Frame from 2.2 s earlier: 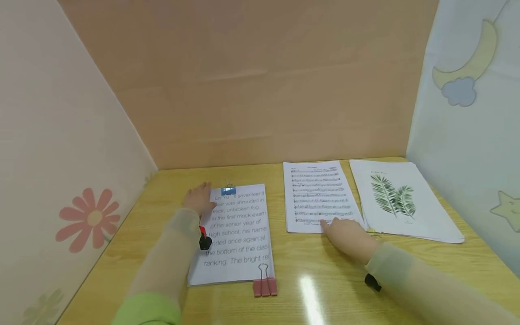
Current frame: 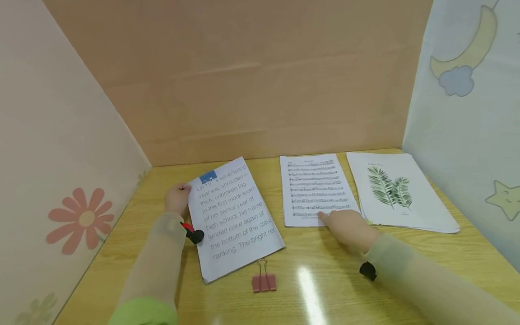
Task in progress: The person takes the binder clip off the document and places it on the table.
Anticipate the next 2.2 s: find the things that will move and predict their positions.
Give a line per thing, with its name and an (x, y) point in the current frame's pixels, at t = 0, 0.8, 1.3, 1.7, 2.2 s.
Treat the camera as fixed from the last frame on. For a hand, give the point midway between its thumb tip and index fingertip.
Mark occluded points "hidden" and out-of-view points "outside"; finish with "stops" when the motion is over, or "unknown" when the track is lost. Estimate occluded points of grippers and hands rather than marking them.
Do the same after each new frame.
white document with large printed text: (233, 218) (191, 233) (189, 239) (199, 241) hidden
blue binder clip: (208, 176) (163, 189) (161, 195) (173, 192) hidden
pink binder clip: (264, 283) (259, 276) (258, 219) (262, 201) (265, 203)
left hand: (189, 187) (145, 200) (144, 207) (156, 202) unknown
right hand: (327, 223) (270, 288) (265, 228) (269, 212) unknown

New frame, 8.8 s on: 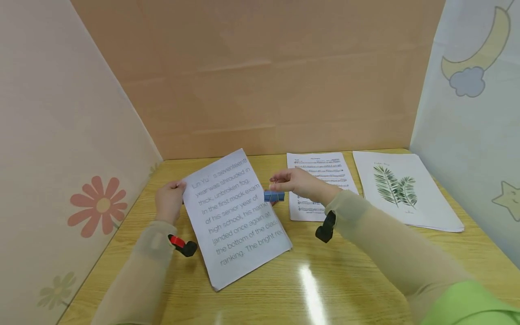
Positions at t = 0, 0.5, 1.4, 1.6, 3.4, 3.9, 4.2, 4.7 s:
white document with large printed text: (233, 218) (221, 217) (209, 219) (208, 221) (207, 218) (208, 206) (210, 205) hidden
blue binder clip: (274, 196) (273, 204) (267, 216) stops
left hand: (184, 183) (170, 188) (157, 196) (158, 198) (180, 200) (219, 247) (218, 246) unknown
right hand: (273, 185) (270, 196) (264, 203) (265, 204) (249, 248) (242, 252) (242, 250) unknown

